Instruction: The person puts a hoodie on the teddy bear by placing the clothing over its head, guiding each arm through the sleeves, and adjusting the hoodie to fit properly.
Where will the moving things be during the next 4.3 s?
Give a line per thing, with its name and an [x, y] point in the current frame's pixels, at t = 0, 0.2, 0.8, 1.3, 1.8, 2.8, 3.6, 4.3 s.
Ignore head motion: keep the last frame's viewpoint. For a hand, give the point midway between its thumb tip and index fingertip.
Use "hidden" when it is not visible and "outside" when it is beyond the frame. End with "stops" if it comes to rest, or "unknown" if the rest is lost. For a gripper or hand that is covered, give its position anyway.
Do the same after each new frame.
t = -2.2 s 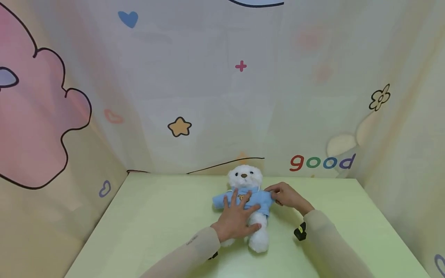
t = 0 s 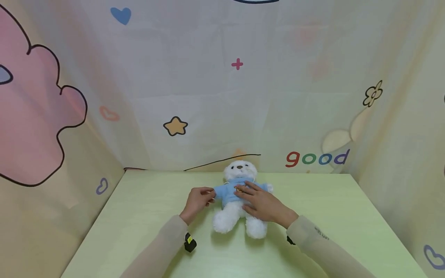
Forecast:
right hand: [240, 196] [240, 196] [242, 196] [242, 196] [241, 197] [241, 197] [243, 196] [255, 183]

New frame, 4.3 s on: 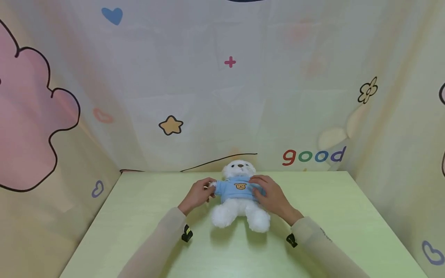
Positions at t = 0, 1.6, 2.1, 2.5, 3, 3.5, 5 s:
white teddy bear in blue hoodie: [238, 193] [231, 193] [229, 194] [232, 191] [230, 186] [232, 188] [236, 195]
left hand: [219, 181] [206, 188] [213, 203] [221, 185] [222, 178] [228, 180] [232, 194]
right hand: [251, 183] [262, 187] [252, 186] [243, 186] [241, 187] unknown

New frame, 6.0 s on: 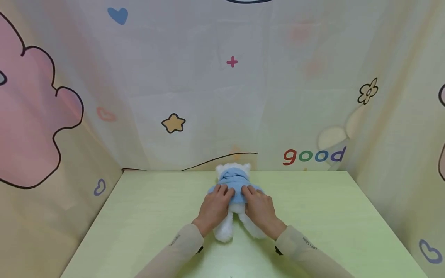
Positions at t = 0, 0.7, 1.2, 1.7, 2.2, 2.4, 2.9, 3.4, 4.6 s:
white teddy bear in blue hoodie: [236, 195] [236, 196] [235, 196] [234, 196] [232, 196] [233, 196] [232, 187] [230, 187] [236, 192]
left hand: [231, 193] [226, 192] [231, 181] [223, 182] [221, 200] [225, 193] [225, 177] [235, 177] [214, 186]
right hand: [248, 193] [248, 198] [242, 179] [243, 182] [244, 183] [245, 183] [247, 178] [243, 183] [258, 182]

